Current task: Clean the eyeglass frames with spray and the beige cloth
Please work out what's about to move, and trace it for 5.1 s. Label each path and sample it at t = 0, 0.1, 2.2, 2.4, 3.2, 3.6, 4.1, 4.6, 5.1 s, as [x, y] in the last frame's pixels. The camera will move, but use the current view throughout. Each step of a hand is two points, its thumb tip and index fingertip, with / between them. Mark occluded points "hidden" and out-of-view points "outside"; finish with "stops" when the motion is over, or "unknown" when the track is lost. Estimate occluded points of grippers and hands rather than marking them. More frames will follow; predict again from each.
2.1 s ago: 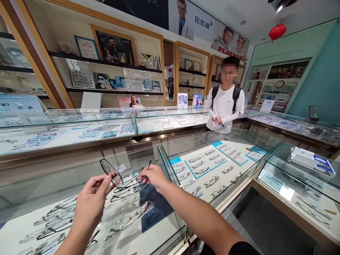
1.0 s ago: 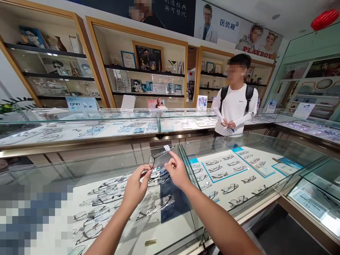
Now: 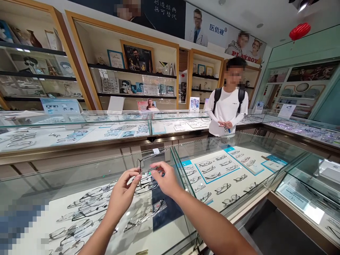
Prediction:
thin black-framed eyeglasses: [142, 168] [145, 169] [155, 166] [154, 167] [160, 164] [157, 165] stops
right hand: [152, 172]/[151, 167] [146, 178]/[143, 171] [153, 172]/[151, 171] [153, 172]/[151, 172] [158, 166]/[155, 168] [155, 168]/[152, 170] stops

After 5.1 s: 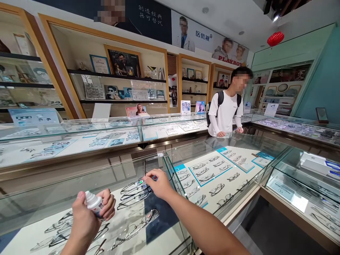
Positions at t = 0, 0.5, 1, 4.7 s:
thin black-framed eyeglasses: [145, 174] [138, 184] [117, 199] [144, 177]
small white spray bottle with blue label: [96, 204] [74, 214] [94, 209] outside
left hand: [88, 187]/[102, 206] [71, 195]/[91, 214] [106, 196]/[108, 212] unknown
right hand: [144, 178]/[142, 181] [139, 185]/[138, 189] [119, 201]/[121, 209] [145, 175]/[144, 181]

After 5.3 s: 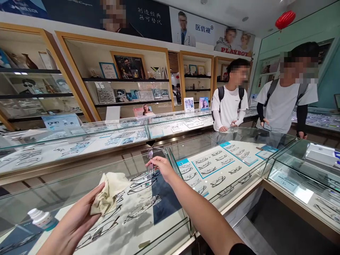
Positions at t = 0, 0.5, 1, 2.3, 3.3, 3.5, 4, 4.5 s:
thin black-framed eyeglasses: [151, 161] [151, 159] [140, 173] [137, 174] [137, 173] [136, 173] [137, 177] [142, 168]
beige cleaning cloth: hidden [127, 172] [130, 178] [131, 180] [133, 184] [133, 185] [132, 184] [137, 187]
right hand: [150, 160]/[150, 164] [151, 161]/[151, 165] [141, 173]/[143, 178] [134, 180]/[136, 184] [130, 184]/[135, 188] [129, 184]/[134, 187] [131, 182]/[134, 187] [143, 168]/[143, 172]

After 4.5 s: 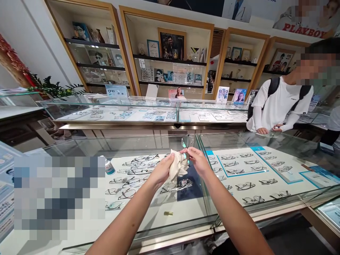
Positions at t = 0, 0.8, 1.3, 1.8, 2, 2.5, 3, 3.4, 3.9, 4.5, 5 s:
beige cleaning cloth: [177, 165] [178, 168] [179, 169] [180, 172] [178, 173] [182, 167] [182, 164] [182, 164] [181, 167] stops
left hand: [177, 153]/[182, 153] [179, 155]/[176, 159] [183, 158]/[182, 158] [184, 159]/[185, 163] [180, 155]/[184, 155] [183, 156]/[183, 156] [185, 162]/[182, 150] [186, 163]/[183, 153] [187, 169]/[184, 152] [189, 161]/[184, 154] [188, 166]/[184, 155]
right hand: [187, 150]/[184, 153] [185, 151]/[182, 153] [185, 151]/[182, 153] [181, 154]/[180, 157] [179, 156]/[178, 157] [180, 156]/[177, 151] [184, 150]/[181, 152] stops

